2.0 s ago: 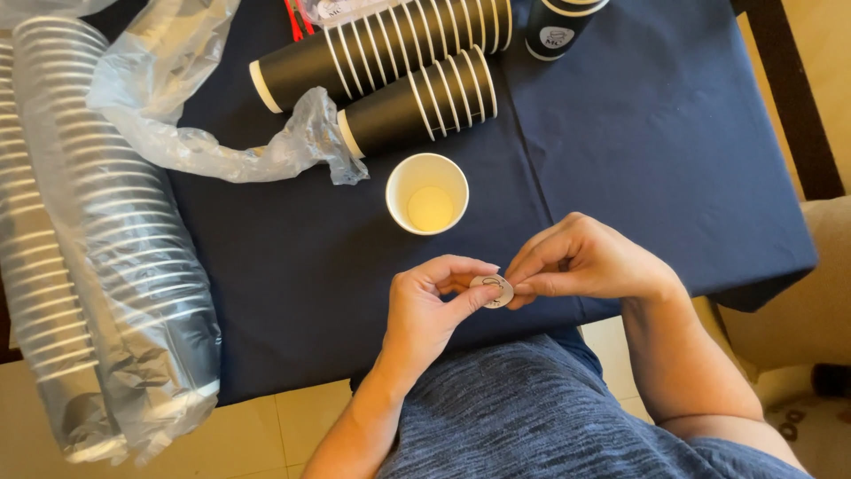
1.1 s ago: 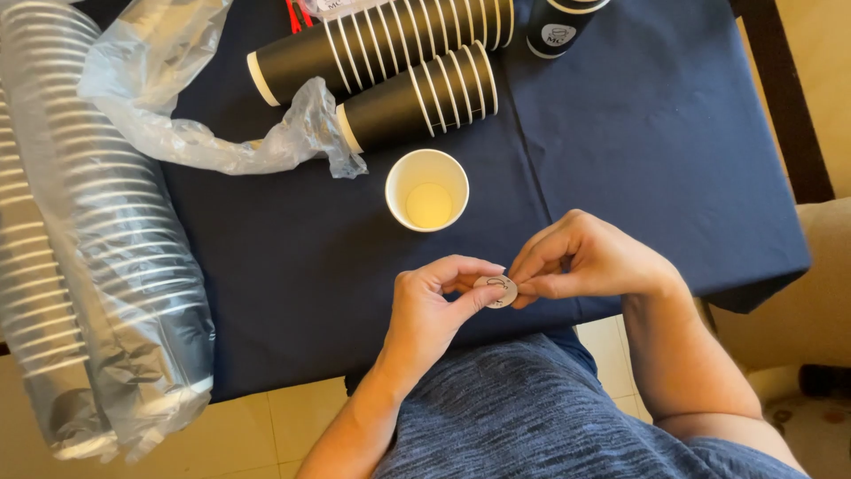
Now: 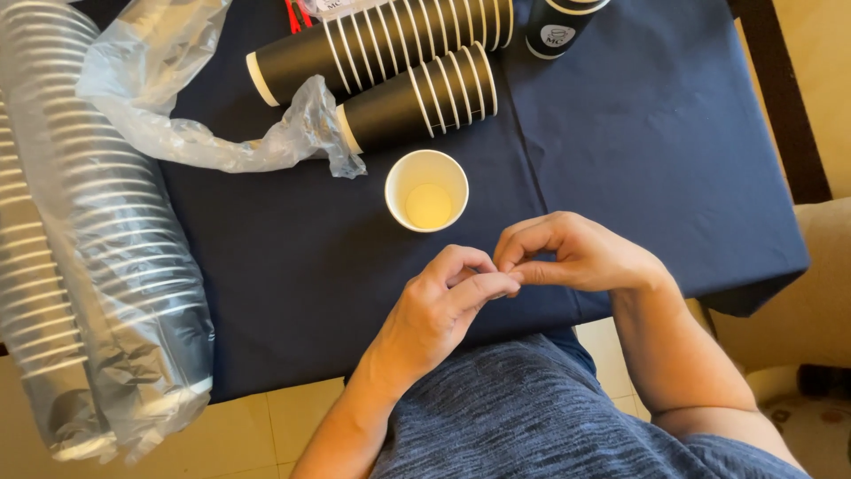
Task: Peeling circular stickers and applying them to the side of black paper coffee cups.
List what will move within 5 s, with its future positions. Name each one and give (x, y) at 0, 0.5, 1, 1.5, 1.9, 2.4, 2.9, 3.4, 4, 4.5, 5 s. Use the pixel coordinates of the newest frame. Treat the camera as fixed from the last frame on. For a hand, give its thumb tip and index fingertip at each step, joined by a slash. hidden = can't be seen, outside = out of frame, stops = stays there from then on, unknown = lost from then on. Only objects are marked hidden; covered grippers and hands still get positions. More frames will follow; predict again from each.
round white logo sticker: (479, 276) (466, 264) (441, 277) (423, 273) (440, 255) (453, 255) (454, 266) (502, 225) (469, 219) (466, 226) (464, 229)
round sticker backing paper: hidden (471, 254) (436, 133) hidden hidden hidden hidden hidden hidden hidden hidden
black paper coffee cup: (427, 192) (427, 192) (427, 192) (427, 192) (427, 192) (427, 192) (427, 192) (430, 195) (432, 198) (446, 203) (449, 208)
left hand: (495, 283)/(516, 283) (471, 267)/(474, 272) (438, 289)/(445, 293) (398, 291)/(420, 282) (402, 305)/(430, 260) (412, 302)/(447, 257) (428, 299)/(438, 237) (449, 244)/(388, 145) (437, 209)/(384, 155) (427, 207)/(390, 156) (429, 209)/(393, 160)
right hand: (501, 279)/(500, 283) (475, 244)/(481, 249) (457, 125)/(461, 127) (343, 112)/(356, 113) (346, 116)/(358, 118) (456, 238)/(473, 227) (470, 258)/(497, 266) (513, 229)/(518, 231) (485, 224)/(488, 227) (481, 230)/(482, 225) (481, 228)/(482, 224)

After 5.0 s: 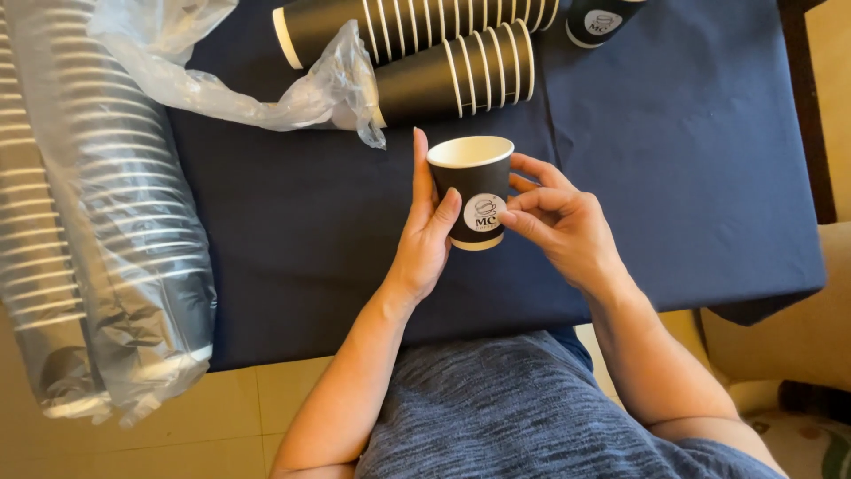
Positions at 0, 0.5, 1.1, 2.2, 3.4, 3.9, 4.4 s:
round white logo sticker: (484, 213) (482, 209) (480, 210) (492, 222) (489, 233) (496, 237) (494, 241)
black paper coffee cup: (472, 189) (473, 186) (470, 185) (485, 196) (486, 206) (491, 213) (489, 212)
left hand: (450, 188)/(417, 133) (448, 189)/(418, 134) (476, 203)/(424, 132) (486, 207)/(450, 145) (456, 200)/(450, 152) (463, 208)/(459, 161) (468, 214)/(458, 167)
right hand: (502, 212)/(503, 209) (498, 209)/(501, 206) (494, 211)/(497, 211) (499, 208)/(535, 191) (475, 228)/(507, 146) (489, 263)/(500, 151) (493, 230)/(501, 150)

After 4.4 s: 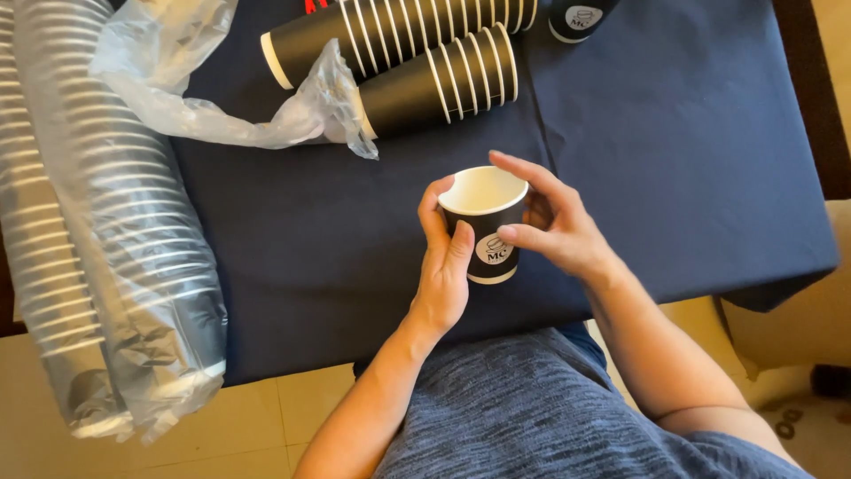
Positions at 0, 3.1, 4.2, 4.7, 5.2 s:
black paper coffee cup: (400, 100) (400, 100) (400, 100) (408, 110) (398, 130)
short stack of black paper cups: (444, 84) (444, 84) (444, 84) (449, 106) (441, 122)
left hand: (464, 224)/(453, 178) (437, 200)/(440, 165) (467, 143)/(464, 54) (419, 151)/(420, 66) (411, 172)/(407, 95)
right hand: (492, 237)/(495, 158) outside/(568, 12) (495, 112)/(510, 119) (463, 148)/(432, 62) (453, 160)/(433, 86)

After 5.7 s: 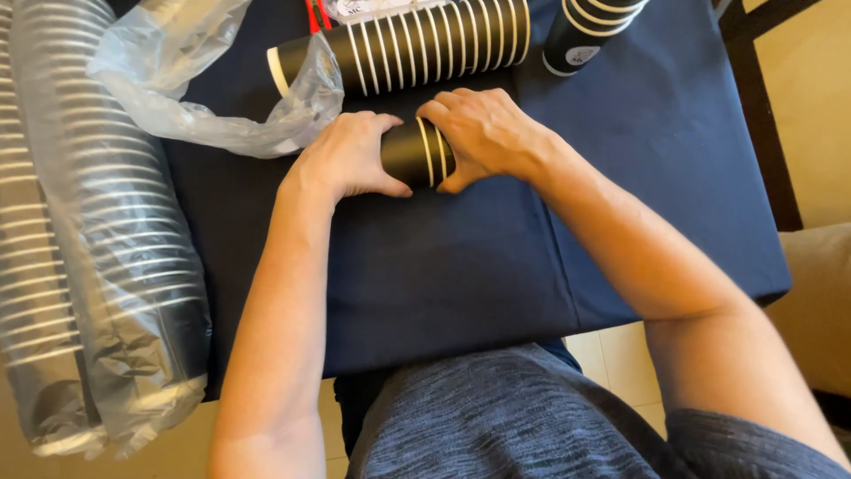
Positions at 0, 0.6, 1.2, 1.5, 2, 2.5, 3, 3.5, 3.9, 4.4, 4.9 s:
black paper coffee cup: (396, 156) (395, 154) (349, 191) (399, 195) (432, 212) (436, 210) (445, 211) (444, 214) (438, 203) stops
short stack of black paper cups: (436, 150) (438, 144) (443, 122) (440, 109) stops
round white logo sticker: hidden hidden hidden hidden hidden hidden hidden outside (475, 65) (479, 256) (491, 266)
left hand: (408, 196)/(401, 120) (388, 194)/(388, 123) (367, 231)/(349, 169) (435, 235)/(393, 173) (454, 255)/(414, 166) (451, 257)/(421, 183) (451, 256)/(442, 183) (456, 255)/(434, 180) (457, 267)/(385, 157) (487, 262)/(480, 222) (503, 269)/(494, 240)
right hand: (442, 196)/(429, 117) (451, 181)/(428, 111) (450, 168)/(425, 77) (458, 152)/(452, 107) (445, 242)/(386, 141) outside (388, 6)/outside outside (468, 81)/(477, 99) (476, 266)/(488, 268) (503, 266)/(519, 241)

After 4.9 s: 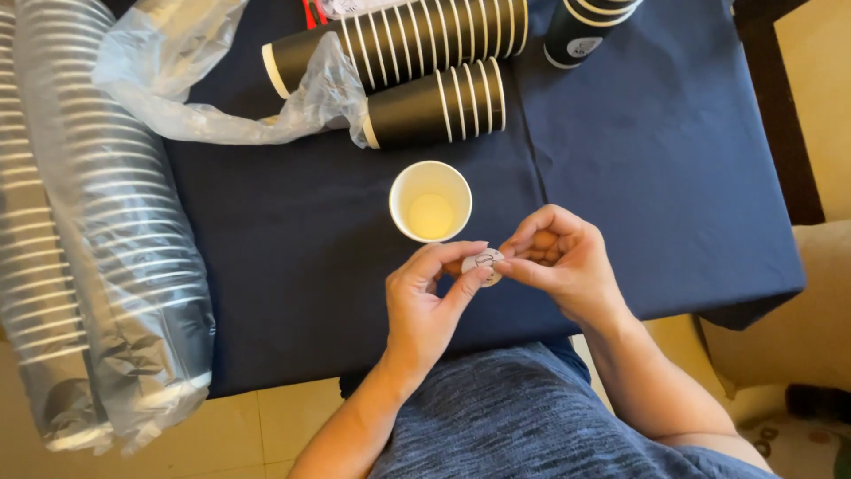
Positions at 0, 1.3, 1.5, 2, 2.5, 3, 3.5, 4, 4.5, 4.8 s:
round white logo sticker: (484, 267) (485, 297) stops
left hand: (495, 270)/(486, 242) (502, 299)/(489, 272) (503, 298)/(490, 271) (503, 298)/(489, 271) (499, 292)/(486, 268) (500, 295)/(484, 273) (499, 296)/(482, 273) (499, 297)/(484, 274) stops
right hand: (497, 267)/(514, 242) (506, 302)/(500, 298) (505, 300)/(499, 296) (501, 299)/(497, 297) (502, 298)/(500, 292) (503, 296)/(498, 299) stops

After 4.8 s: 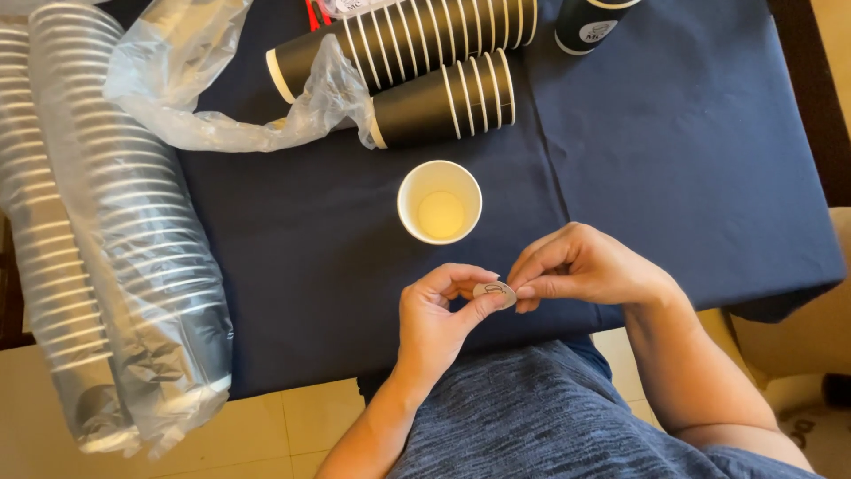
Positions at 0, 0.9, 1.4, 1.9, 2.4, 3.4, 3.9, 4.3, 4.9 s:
left hand: (513, 298)/(499, 274) (512, 296)/(500, 274) (513, 297)/(503, 275) (515, 301)/(505, 279) (517, 310)/(507, 287) (507, 306)/(509, 291) (504, 306)/(504, 287) (500, 304)/(500, 287) (497, 302)/(506, 292)

